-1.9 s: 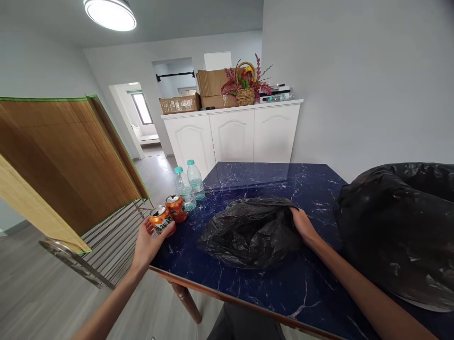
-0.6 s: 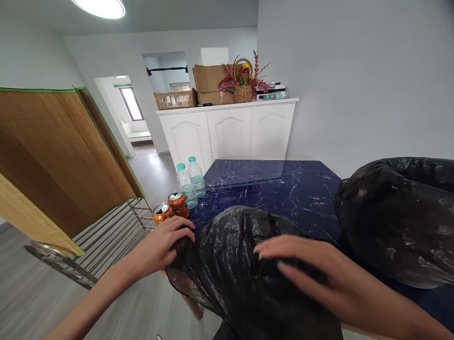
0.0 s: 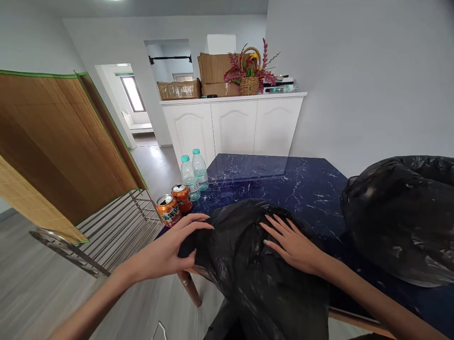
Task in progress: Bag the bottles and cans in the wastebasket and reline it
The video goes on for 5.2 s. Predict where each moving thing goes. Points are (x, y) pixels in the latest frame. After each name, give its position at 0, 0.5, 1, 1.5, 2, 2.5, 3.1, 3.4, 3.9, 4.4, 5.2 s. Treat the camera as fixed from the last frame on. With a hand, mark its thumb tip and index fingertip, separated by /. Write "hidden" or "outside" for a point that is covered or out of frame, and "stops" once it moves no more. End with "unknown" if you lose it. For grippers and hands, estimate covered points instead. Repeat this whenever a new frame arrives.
black plastic trash bag: (255, 266) (257, 252) (259, 247) (250, 239) (260, 227) (259, 230) (265, 233) (257, 229) (256, 229) (254, 230) (265, 230)
left hand: (195, 249)/(214, 230) (226, 244)/(235, 228) (234, 291)/(265, 275) (207, 239)/(212, 232) (228, 194)/(230, 177) (241, 220)/(243, 208) (267, 238)/(268, 218) (230, 225)/(232, 209) unknown
right hand: (266, 243)/(259, 223) (277, 220)/(272, 209) (291, 231)/(289, 219) (316, 278)/(304, 250) (306, 239)/(304, 224) (273, 236)/(270, 220) (276, 238)/(272, 221) (276, 238)/(272, 221) (276, 239)/(272, 222) (277, 239)/(273, 223) (208, 274)/(213, 238)

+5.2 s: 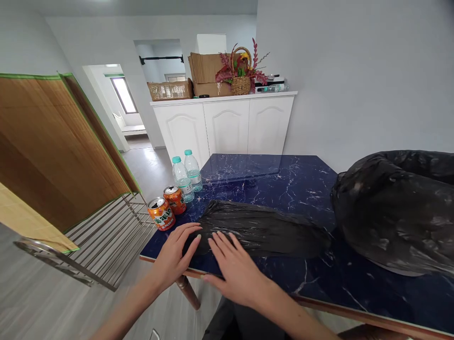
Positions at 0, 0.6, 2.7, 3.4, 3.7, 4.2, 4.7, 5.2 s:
black plastic trash bag: (259, 230) (255, 232) (268, 272) (271, 260) (271, 263) (273, 249) (270, 232) (274, 232)
left hand: (199, 240)/(203, 229) (187, 241)/(190, 234) (221, 217)/(228, 208) (270, 266)/(279, 239) (266, 264)/(273, 239) (250, 281)/(259, 249) (253, 219)/(252, 205) (271, 240)/(282, 217)
right hand: (202, 278)/(207, 241) (199, 277)/(194, 254) (287, 290)/(280, 271) (271, 262)/(268, 230) (273, 264)/(271, 237) (294, 283)/(273, 264) (284, 247)/(277, 223) (281, 241)/(278, 216)

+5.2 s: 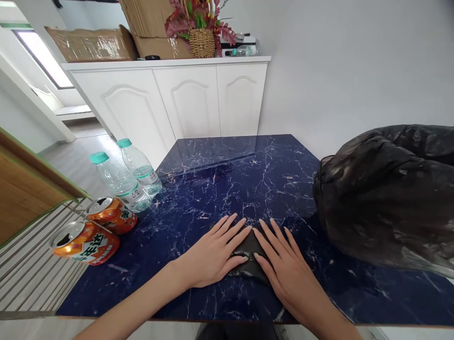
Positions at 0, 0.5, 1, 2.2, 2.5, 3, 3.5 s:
black plastic trash bag: (249, 253) (250, 248) (264, 258) (313, 157) (301, 165) (301, 167) (311, 188)
left hand: (246, 262)/(257, 229) (243, 259)/(254, 228) (258, 250)/(251, 236) (304, 164)/(307, 149) (295, 173)/(294, 166) (294, 176)/(293, 169) (275, 187)/(267, 177)
right hand: (258, 258)/(252, 228) (262, 256)/(254, 228) (294, 256)/(286, 228) (302, 244)/(291, 232) (300, 245)/(291, 233) (298, 246)/(289, 234) (298, 248)/(290, 237)

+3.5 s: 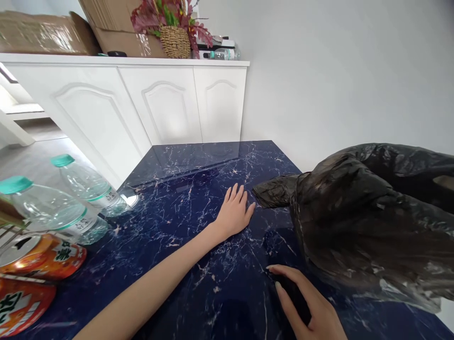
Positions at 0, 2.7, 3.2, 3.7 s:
wastebasket with black liner: (379, 222) hidden (212, 228) (207, 229)
left hand: (255, 205)/(248, 192) outside/(150, 293) (140, 339)/(147, 294) (135, 337)/(142, 293)

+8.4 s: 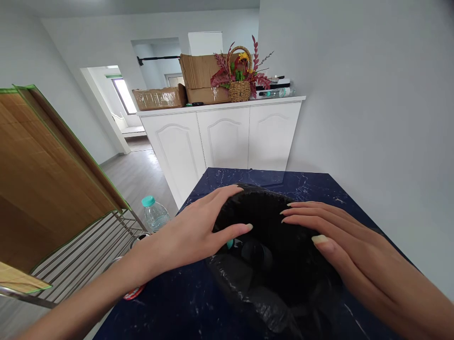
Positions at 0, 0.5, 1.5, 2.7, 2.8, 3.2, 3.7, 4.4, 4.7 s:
clear bottle with teal cap: (156, 216) (156, 216) (213, 204) (262, 283) stops
orange soda can: (149, 253) (149, 253) (149, 253) (149, 253) (149, 253) (154, 253) (211, 189) (264, 237) (264, 237)
left hand: (249, 226)/(247, 191) (186, 211)/(194, 205) (163, 192)/(161, 144) (140, 235)/(137, 220) (142, 245)/(136, 227) (158, 242)/(154, 225) (200, 204)/(170, 139) (149, 254)/(145, 228) (133, 282)/(133, 257)
right hand: (310, 243)/(283, 221) (306, 246)/(281, 220) (311, 243)/(285, 216) (306, 250)/(280, 217) (307, 250)/(280, 220) (304, 252)/(278, 220) (306, 244)/(282, 214) (306, 244)/(280, 218) (306, 252)/(280, 223)

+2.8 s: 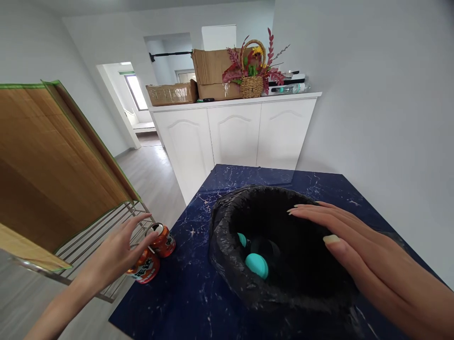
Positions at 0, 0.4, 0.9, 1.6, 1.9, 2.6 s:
orange soda can: (162, 241) (167, 240) (232, 177) (277, 230) (277, 230) hidden
orange soda can: (145, 267) (145, 267) (145, 267) (145, 267) (140, 271) (284, 252)
left hand: (158, 231)/(151, 215) (171, 230)/(167, 214) (226, 189)/(199, 125) (164, 240)/(160, 216) (149, 265)/(148, 243) (290, 257)/(282, 205)
right hand: (325, 244)/(297, 213) (322, 245)/(294, 213) (325, 237)/(298, 208) (324, 237)/(296, 211) (323, 245)/(296, 216) (351, 251)/(317, 214)

